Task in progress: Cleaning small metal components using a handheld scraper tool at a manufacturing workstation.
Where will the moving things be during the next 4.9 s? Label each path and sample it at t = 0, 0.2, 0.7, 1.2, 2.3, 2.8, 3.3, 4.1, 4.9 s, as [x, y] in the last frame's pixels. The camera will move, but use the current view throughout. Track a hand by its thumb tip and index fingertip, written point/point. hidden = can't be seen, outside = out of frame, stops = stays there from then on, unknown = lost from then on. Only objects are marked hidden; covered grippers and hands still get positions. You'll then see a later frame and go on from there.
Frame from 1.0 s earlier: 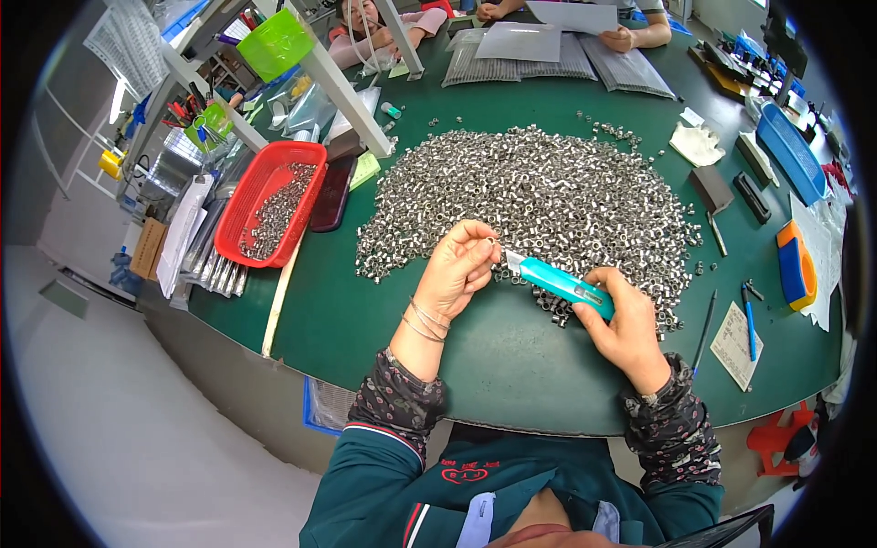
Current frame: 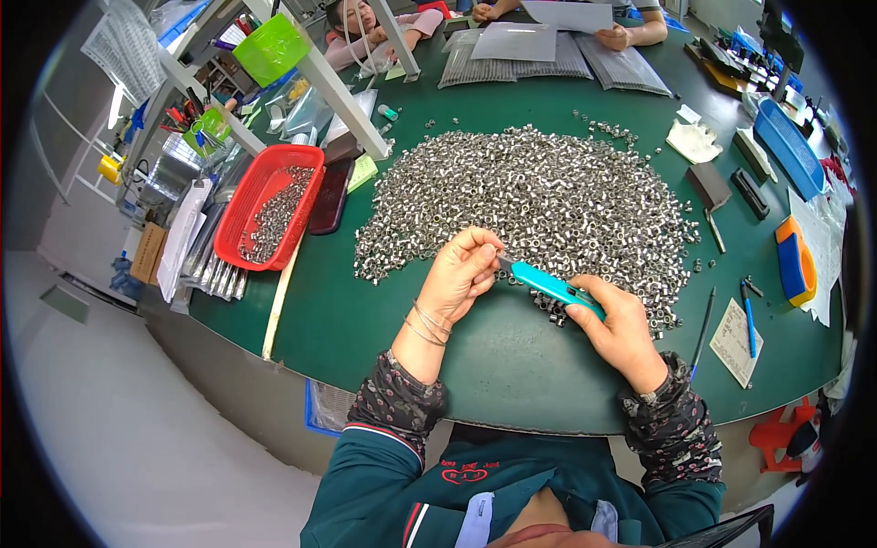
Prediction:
small silver metal ring: [496, 255] [496, 256] [496, 257] [496, 259] [496, 277] [509, 280] [500, 250] [498, 250] [485, 237]
left hand: [489, 246]/[496, 244] [490, 246]/[497, 248] [491, 242]/[498, 251] [489, 239]/[492, 256] [501, 258]/[489, 277] [509, 269]/[494, 288] [485, 242]/[496, 249] [488, 244]/[498, 249] [474, 233]/[486, 229]
right hand: [570, 310]/[574, 286] [570, 310]/[574, 288] [572, 306]/[580, 285] [575, 307]/[583, 282] [581, 308]/[585, 279] [594, 300]/[591, 280] [587, 301]/[596, 275] [581, 300]/[592, 278] [573, 320]/[581, 293]

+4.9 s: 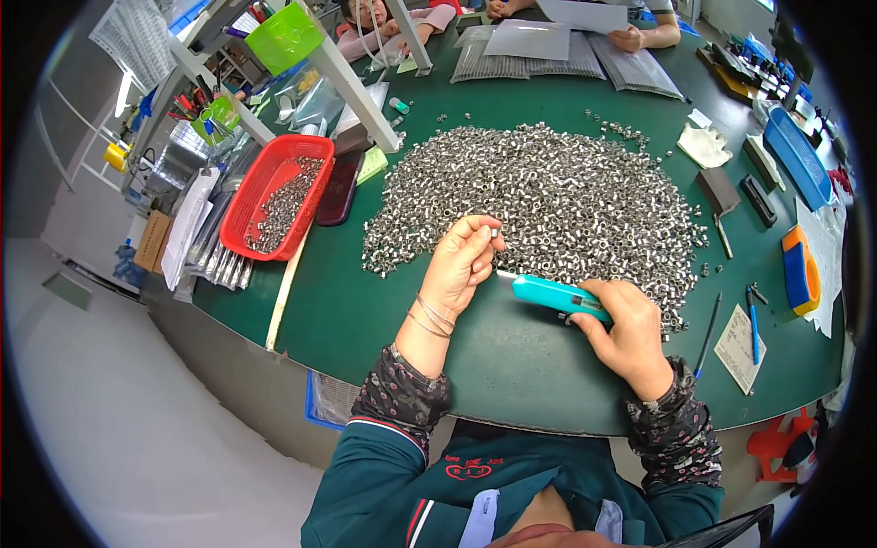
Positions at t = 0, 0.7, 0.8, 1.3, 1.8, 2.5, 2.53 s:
teal utility knife: [556, 295] [566, 279] stops
small silver metal ring: [495, 233] [508, 245] stops
left hand: [483, 229]/[496, 225] [497, 241]/[505, 235] [498, 242]/[506, 237] [497, 238]/[509, 240] [498, 239]/[514, 239] [499, 239]/[515, 247] [498, 239]/[515, 247]

